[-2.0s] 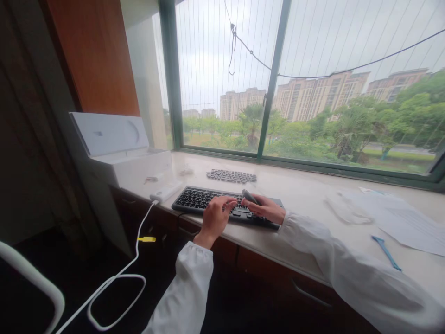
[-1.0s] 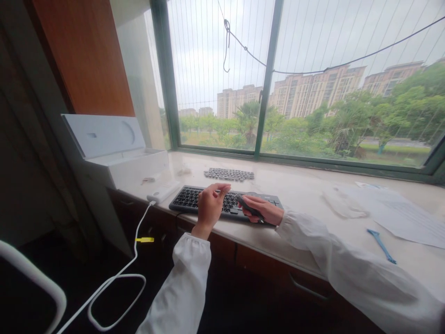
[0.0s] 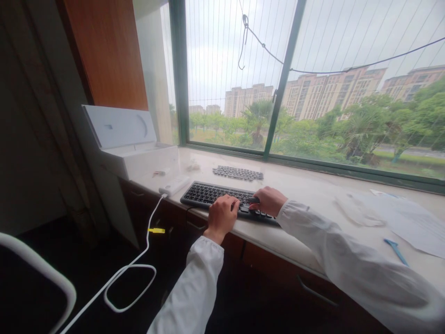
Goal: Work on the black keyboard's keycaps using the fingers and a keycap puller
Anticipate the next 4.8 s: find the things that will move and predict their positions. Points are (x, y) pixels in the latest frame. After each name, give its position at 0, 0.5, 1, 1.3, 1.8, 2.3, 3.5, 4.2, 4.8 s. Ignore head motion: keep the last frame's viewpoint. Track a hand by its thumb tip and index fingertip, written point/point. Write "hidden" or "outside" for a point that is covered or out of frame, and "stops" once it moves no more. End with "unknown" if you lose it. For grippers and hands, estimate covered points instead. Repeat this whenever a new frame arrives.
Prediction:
right hand: (251, 207)/(257, 204) (250, 209)/(255, 205) (252, 209)/(256, 206) (254, 208)/(257, 207) (256, 210)/(256, 206) (251, 209)/(255, 206) (250, 207)/(254, 207) (252, 208)/(250, 204) (252, 208)/(248, 207)

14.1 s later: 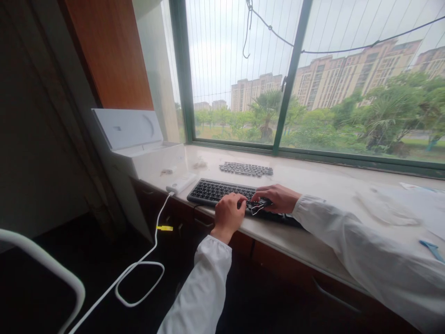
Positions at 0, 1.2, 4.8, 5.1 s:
black-handled wire keycap puller: (264, 202) (261, 199) (282, 202) (282, 201)
left hand: (245, 201)/(247, 201) (247, 201)/(249, 201) (262, 205)/(263, 203) (261, 204)/(262, 204)
right hand: (265, 207)/(253, 202) (261, 206)/(268, 200) (290, 224)/(269, 185) (290, 225)/(269, 184)

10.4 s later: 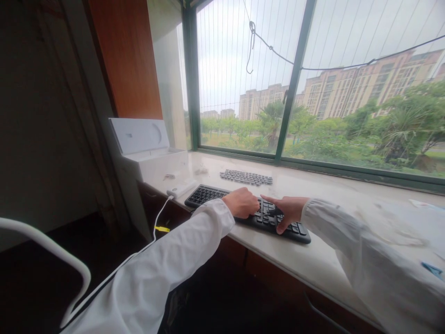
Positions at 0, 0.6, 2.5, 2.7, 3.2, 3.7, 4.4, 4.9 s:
black-handled wire keycap puller: (275, 212) (275, 212) (281, 203) (282, 205) (281, 209) (282, 208) (282, 205) hidden
right hand: (281, 234)/(265, 195) (280, 233)/(264, 194) (274, 213)/(271, 198) (279, 219)/(272, 197) (283, 227)/(272, 198) (283, 224)/(273, 198) (278, 215)/(271, 202) unknown

